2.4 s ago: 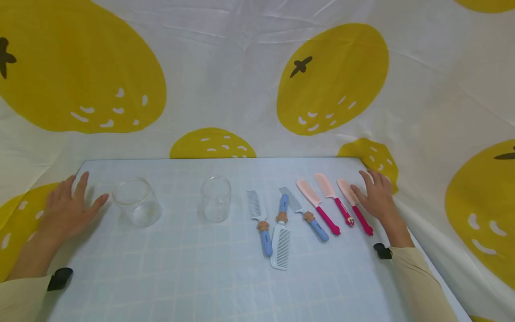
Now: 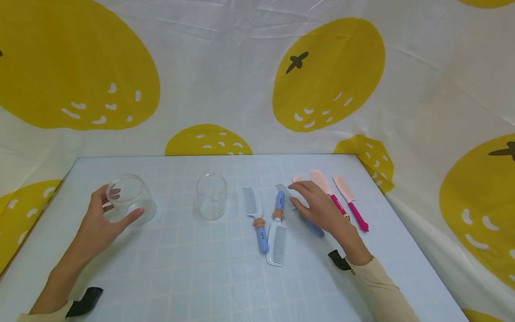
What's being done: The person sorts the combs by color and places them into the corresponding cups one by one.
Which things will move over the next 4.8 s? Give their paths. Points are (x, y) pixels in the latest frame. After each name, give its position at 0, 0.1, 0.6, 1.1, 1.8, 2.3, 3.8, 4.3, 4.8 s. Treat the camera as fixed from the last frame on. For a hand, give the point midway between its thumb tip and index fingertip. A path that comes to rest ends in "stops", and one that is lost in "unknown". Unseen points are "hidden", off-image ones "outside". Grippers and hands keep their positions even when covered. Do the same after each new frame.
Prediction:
light blue comb with bear handle: (257, 217) (257, 217) (257, 217) (257, 217) (255, 217) (253, 219) (253, 203) (240, 189) (222, 179)
right hand: (289, 196) (286, 197) (272, 203) (261, 210) (253, 214) (253, 209) (252, 196) (240, 185) (222, 177)

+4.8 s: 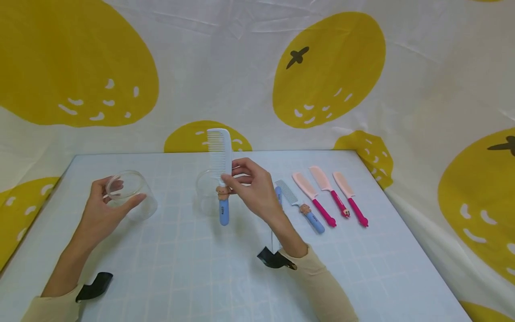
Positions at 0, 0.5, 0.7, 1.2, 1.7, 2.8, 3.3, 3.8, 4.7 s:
light blue comb with bear handle: (223, 176) (200, 169) (192, 166) (173, 153) (151, 141) (128, 169) (130, 177) stops
right hand: (223, 174) (202, 167) (193, 164) (172, 151) (152, 143) (126, 165) (126, 174) (131, 173) (139, 185)

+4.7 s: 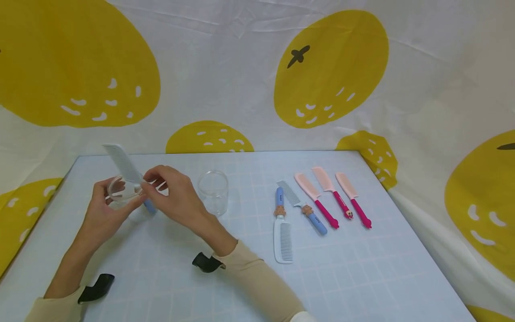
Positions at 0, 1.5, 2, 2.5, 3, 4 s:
right hand: (138, 184) (196, 189) (228, 183) (252, 188) (268, 199) (275, 216)

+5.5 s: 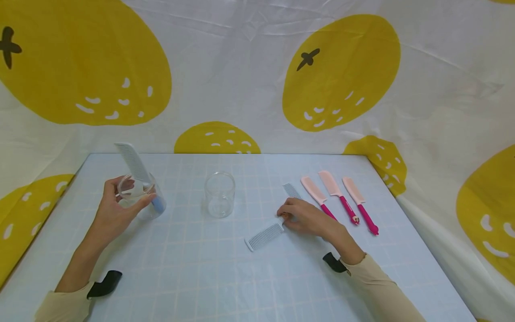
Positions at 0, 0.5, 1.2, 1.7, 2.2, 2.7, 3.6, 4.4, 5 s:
wide light blue comb with bear handle: (277, 229) (273, 225) (272, 223) (270, 227) (269, 226) (267, 225) (252, 211) (248, 200) (230, 192)
right hand: (281, 222) (279, 223) (273, 223) (271, 225) (270, 229) (270, 229) (254, 215) (241, 203) (222, 197)

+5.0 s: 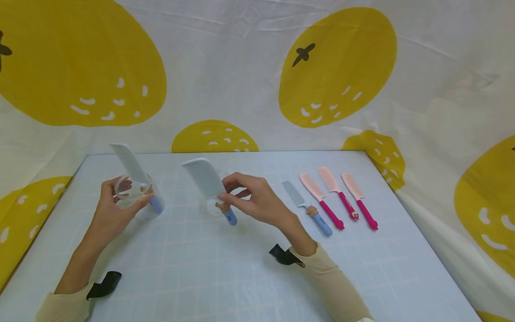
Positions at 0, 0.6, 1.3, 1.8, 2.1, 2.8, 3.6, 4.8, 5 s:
wide light blue comb with bear handle: (215, 190) (198, 180) (185, 163) (171, 150) (159, 145) (124, 157) (119, 172) (133, 181) (134, 181)
right hand: (219, 196) (202, 186) (187, 168) (173, 153) (161, 149) (127, 161) (120, 176) (136, 174) (140, 176)

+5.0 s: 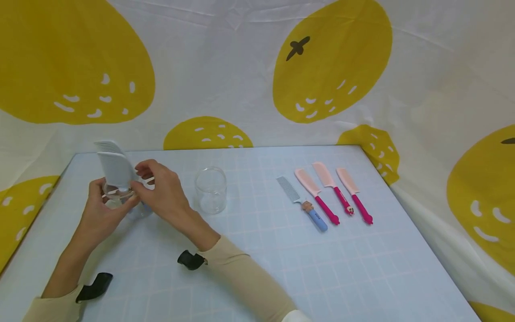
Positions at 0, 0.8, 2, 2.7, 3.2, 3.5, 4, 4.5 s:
right hand: (129, 177) (141, 181) (193, 179) (223, 180) (245, 180) (256, 180) (272, 185) (285, 189)

